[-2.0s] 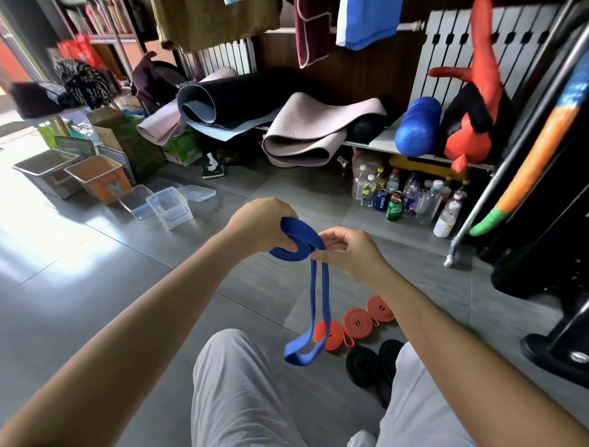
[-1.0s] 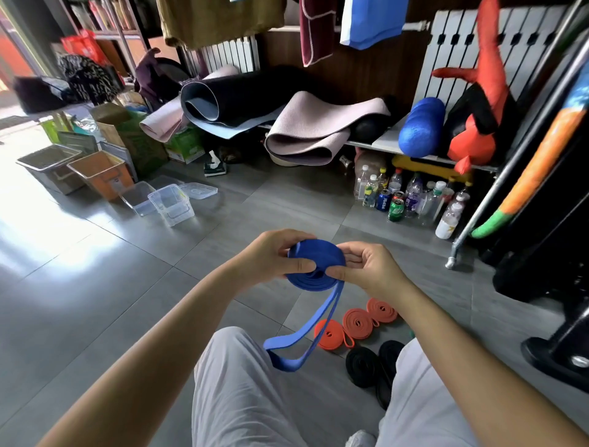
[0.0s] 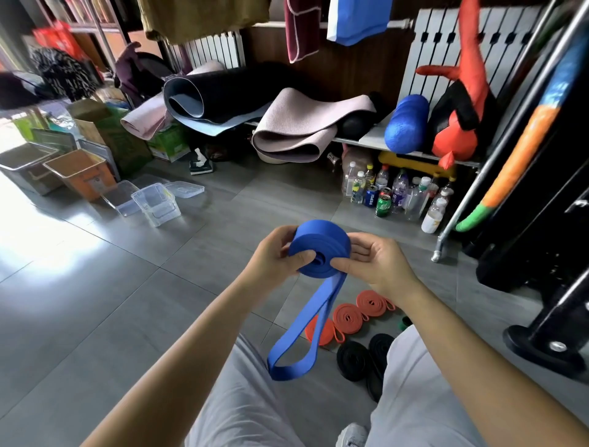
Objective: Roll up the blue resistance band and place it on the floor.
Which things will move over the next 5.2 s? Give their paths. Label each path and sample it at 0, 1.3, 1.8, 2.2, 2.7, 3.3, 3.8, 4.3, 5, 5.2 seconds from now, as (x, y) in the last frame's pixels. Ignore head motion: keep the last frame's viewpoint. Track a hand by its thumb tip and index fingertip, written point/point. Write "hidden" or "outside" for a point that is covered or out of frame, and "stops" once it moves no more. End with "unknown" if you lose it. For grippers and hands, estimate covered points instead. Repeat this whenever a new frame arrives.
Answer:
blue resistance band: (319, 249) (317, 267) (319, 254) (317, 265) (315, 248) (329, 251) (320, 263) (322, 235) (323, 265) (324, 273)
left hand: (317, 257)/(308, 233) (311, 272)/(329, 222) (315, 257)/(312, 219) (310, 273)/(317, 233) (311, 250)/(304, 212) (318, 252)/(300, 223) (318, 250)/(331, 223) (312, 231)/(298, 214) (314, 241)/(316, 235) (327, 251)/(323, 238)
right hand: (332, 266)/(333, 240) (327, 280)/(326, 253) (338, 270)/(337, 233) (328, 273)/(329, 242) (340, 263)/(353, 245) (350, 258)/(363, 244) (338, 259)/(350, 249) (341, 246)/(354, 237) (344, 258)/(349, 241) (344, 262)/(347, 245)

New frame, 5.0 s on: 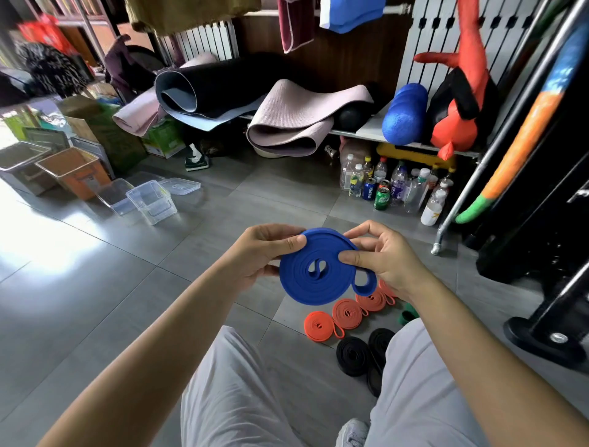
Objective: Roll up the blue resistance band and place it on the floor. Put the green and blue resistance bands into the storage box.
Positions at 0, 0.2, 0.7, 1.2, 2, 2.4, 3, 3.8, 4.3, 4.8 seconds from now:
blue resistance band: (318, 266) (319, 274) (319, 280) (318, 256) (356, 286) (383, 315) (474, 335) (471, 336) (466, 303) (365, 289)
green resistance band: (409, 314) (409, 314) (409, 314) (409, 314) (409, 314) (409, 314) (444, 285) (447, 287) (426, 286) (305, 302)
left hand: (307, 241)/(311, 234) (321, 251)/(318, 237) (318, 258)/(320, 255) (308, 234)/(310, 238) (347, 261)/(350, 265) (384, 287)/(382, 298) (430, 326)/(420, 316) (427, 316)/(427, 302) (402, 321)/(403, 298) (295, 320)/(293, 288)
right hand: (339, 259)/(345, 240) (340, 263)/(342, 244) (342, 258)/(338, 244) (347, 239)/(345, 230) (358, 278)/(382, 274) (386, 309)/(405, 309) (480, 334)/(491, 351) (475, 333)/(484, 349) (472, 302)/(478, 316) (364, 287)/(387, 292)

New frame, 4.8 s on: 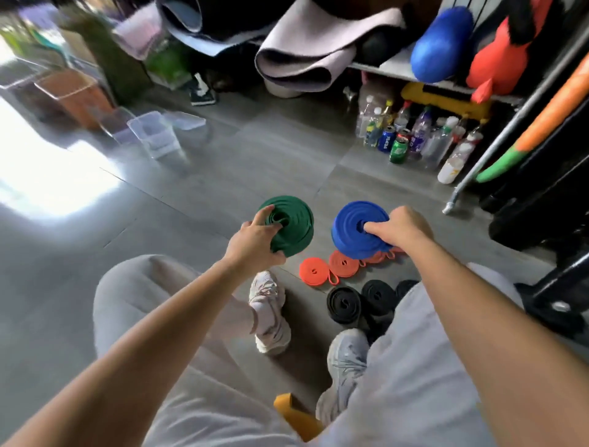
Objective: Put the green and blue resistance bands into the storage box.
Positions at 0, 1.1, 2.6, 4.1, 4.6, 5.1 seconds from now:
blue resistance band: (361, 229) (183, 19) outside (150, 138) (153, 139) (148, 141)
green resistance band: (286, 225) (72, 49) outside (122, 126) (124, 137) (124, 137)
left hand: (283, 254)/(284, 223) (81, 70)/(80, 74) outside (111, 127)/(123, 126) (103, 141)/(117, 137) (101, 141)/(115, 137)
right hand: (360, 226)/(384, 234) (192, 22)/(213, 23) outside (154, 140)/(157, 142) (158, 143)/(158, 144) (153, 142)/(158, 143)

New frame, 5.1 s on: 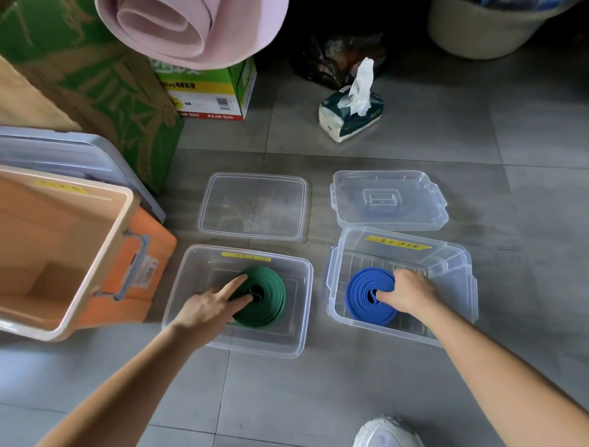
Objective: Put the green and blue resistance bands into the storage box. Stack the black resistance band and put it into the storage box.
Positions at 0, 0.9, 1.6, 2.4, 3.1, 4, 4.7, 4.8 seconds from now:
blue resistance band: (373, 297) (393, 284) (393, 284) hidden hidden hidden hidden hidden

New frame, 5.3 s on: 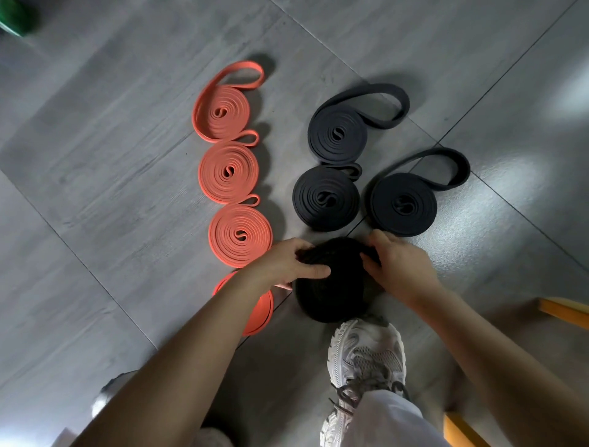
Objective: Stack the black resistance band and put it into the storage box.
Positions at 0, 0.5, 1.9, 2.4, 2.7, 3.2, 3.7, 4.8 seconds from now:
left hand: (329, 269)/(322, 253) (321, 263)/(321, 253) (314, 254)/(309, 266) (302, 260)/(295, 259) (310, 202)/(285, 183) (321, 197)/(301, 169) (385, 198)/(370, 179) (381, 193)/(370, 189)
right hand: (361, 251)/(369, 239) (362, 257)/(361, 255) (361, 267)/(367, 273) (358, 254)/(355, 241) (363, 225)/(377, 236) (384, 226)/(383, 215) (424, 173)/(423, 162) (447, 210)/(444, 203)

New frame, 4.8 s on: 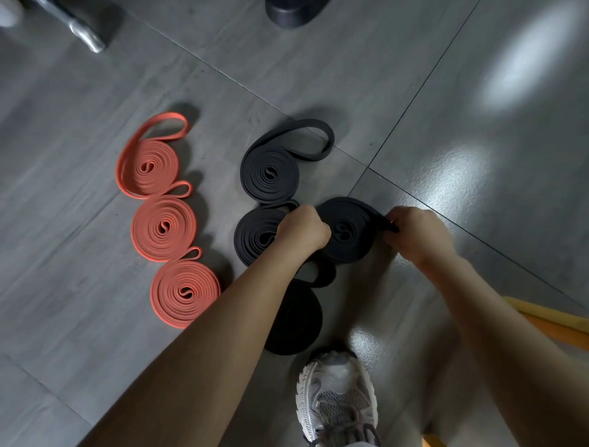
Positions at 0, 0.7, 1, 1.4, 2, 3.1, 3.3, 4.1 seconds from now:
black resistance band: (345, 229) (312, 251) (277, 319) (274, 327) stops
black resistance band: (259, 236) (259, 236) (259, 236) (259, 236) (259, 236) (270, 256) (278, 317) (277, 324)
left hand: (321, 226)/(312, 221) (272, 249)/(290, 228) (245, 321)/(252, 305) (248, 322)/(247, 308) (239, 282)/(235, 282) (241, 267)/(237, 238) (252, 326)/(248, 304) (251, 214)/(236, 197)
right hand: (386, 232)/(383, 224) (341, 255)/(341, 252) (314, 315)/(316, 315) (315, 323)/(315, 309) (330, 268)/(339, 268) (286, 255)/(296, 218) (293, 316)/(302, 278) (275, 178)/(286, 130)

